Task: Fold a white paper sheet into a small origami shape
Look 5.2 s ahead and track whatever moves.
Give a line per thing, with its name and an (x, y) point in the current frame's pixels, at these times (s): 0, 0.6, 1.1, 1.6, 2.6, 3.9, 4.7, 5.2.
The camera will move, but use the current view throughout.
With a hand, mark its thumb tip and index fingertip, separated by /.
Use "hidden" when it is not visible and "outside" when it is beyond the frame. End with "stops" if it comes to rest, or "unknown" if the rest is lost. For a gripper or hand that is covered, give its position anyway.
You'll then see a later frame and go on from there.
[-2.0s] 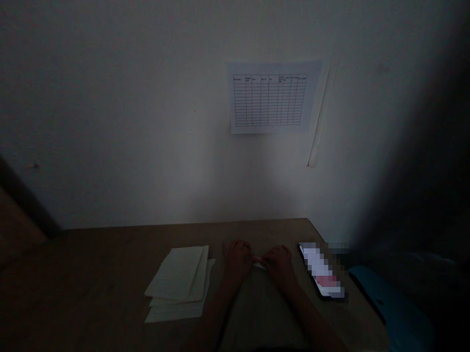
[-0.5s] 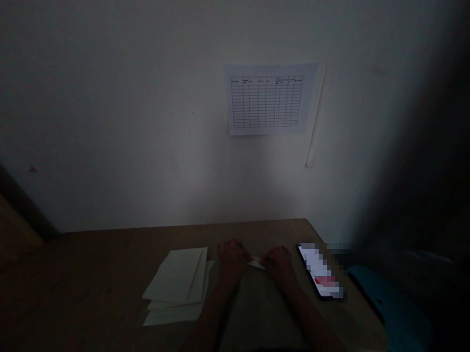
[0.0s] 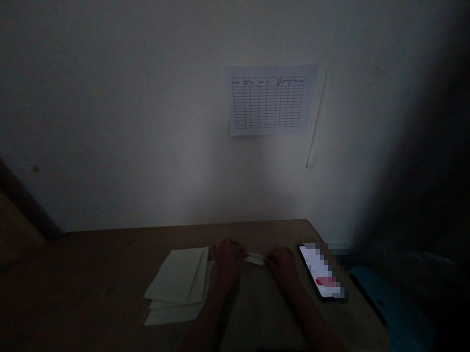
small folded white paper: (255, 259) (253, 257) (254, 248) (250, 249) (260, 256) (259, 250) (262, 257) (258, 258)
left hand: (243, 253)/(244, 252) (242, 252)/(241, 250) (249, 251)/(246, 251) (249, 252)/(247, 252) (256, 255)/(256, 255) (256, 255)/(256, 256) (254, 256)/(259, 250) (255, 254)/(254, 251)
right hand: (269, 259)/(267, 260) (268, 262)/(267, 263) (269, 259)/(270, 263) (259, 267)/(259, 267) (263, 258)/(261, 256) (261, 257)/(258, 258) (266, 253)/(263, 257) (262, 255)/(258, 255)

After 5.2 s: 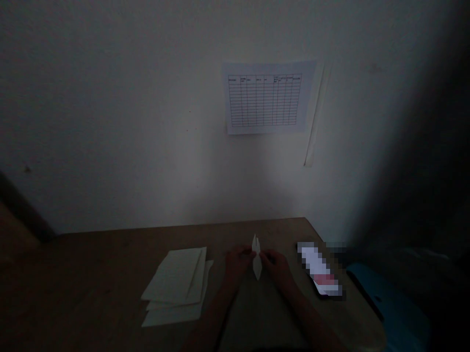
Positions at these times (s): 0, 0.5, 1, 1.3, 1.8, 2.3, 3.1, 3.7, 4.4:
small folded white paper: (256, 257) (257, 261) (255, 268) stops
left hand: (253, 253)/(253, 250) (254, 256)/(254, 254) (252, 258)/(249, 253) (254, 259)/(252, 260) (254, 261)/(252, 259) (252, 270)/(251, 259) (254, 286)/(251, 257) (253, 285)/(252, 258) (252, 271)/(252, 259)
right hand: (260, 254)/(257, 255) (261, 257)/(263, 247) (258, 264)/(255, 262) (262, 261)/(255, 261) (261, 260)/(257, 259) (257, 270)/(255, 257) (259, 264)/(256, 260) (260, 255)/(257, 253) (262, 260)/(260, 259)

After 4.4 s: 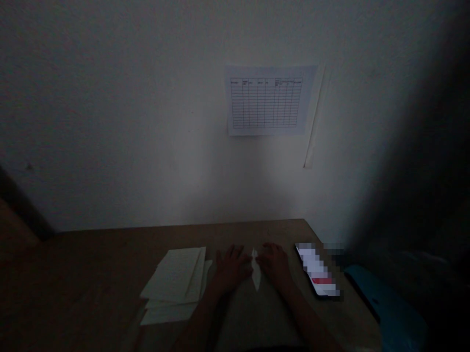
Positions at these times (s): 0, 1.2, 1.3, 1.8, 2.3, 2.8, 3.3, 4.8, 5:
left hand: (251, 272)/(251, 259) (250, 282)/(250, 259) (250, 283)/(250, 259) (250, 285)/(252, 258) (251, 285)/(252, 258) (253, 280)/(253, 263) (254, 273)/(254, 268) (255, 265)/(251, 263) (254, 265)/(251, 261)
right hand: (261, 260)/(258, 259) (257, 288)/(255, 258) (257, 292)/(254, 259) (265, 269)/(256, 266) (262, 270)/(257, 270) (266, 266)/(260, 267) (266, 268)/(260, 267) (260, 262)/(261, 264) (260, 262)/(261, 262)

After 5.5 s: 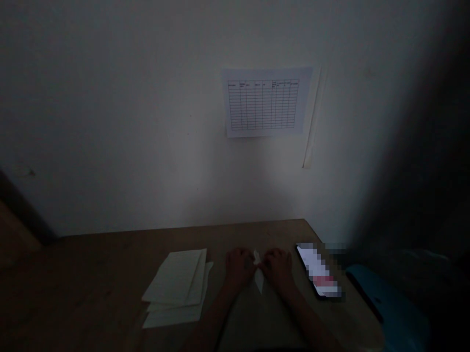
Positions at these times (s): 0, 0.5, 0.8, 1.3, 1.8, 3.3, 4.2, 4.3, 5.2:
right hand: (262, 264)/(264, 262) (265, 263)/(262, 259) (264, 263)/(262, 263) (264, 264)/(261, 259) (260, 267)/(256, 253) (262, 262)/(258, 257) (263, 262)/(259, 256) (263, 262)/(260, 261) (263, 266)/(260, 256)

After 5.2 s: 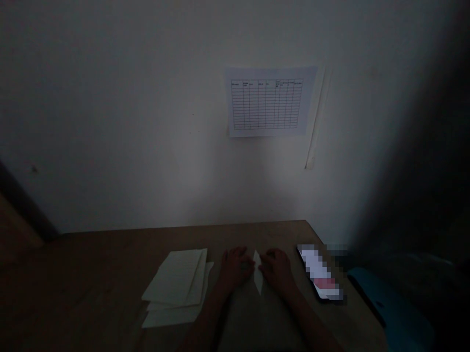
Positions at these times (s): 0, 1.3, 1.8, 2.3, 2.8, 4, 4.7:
small folded white paper: (258, 272) (257, 260) (257, 258) (259, 270) (259, 269) (256, 258) (256, 258)
left hand: (252, 268)/(253, 264) (249, 263)/(250, 251) (251, 263)/(252, 255) (253, 267)/(256, 259) (252, 272)/(255, 267) (254, 266)/(254, 260) (253, 267)/(255, 252)
right hand: (263, 267)/(261, 257) (267, 261)/(264, 260) (261, 265)/(260, 266) (270, 269)/(258, 268) (267, 270)/(259, 269) (263, 265)/(260, 264) (266, 261)/(261, 263)

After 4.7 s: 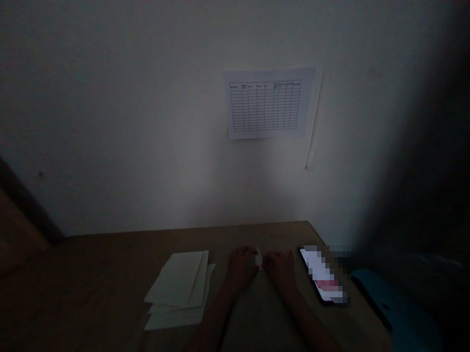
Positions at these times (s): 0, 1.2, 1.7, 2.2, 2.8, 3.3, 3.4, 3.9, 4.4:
right hand: (268, 262)/(263, 264) (266, 265)/(260, 261) (265, 265)/(257, 252) (266, 266)/(263, 265) (264, 265)/(259, 256) (264, 265)/(259, 253) (266, 263)/(262, 258) (267, 264)/(262, 259) (264, 264)/(259, 252)

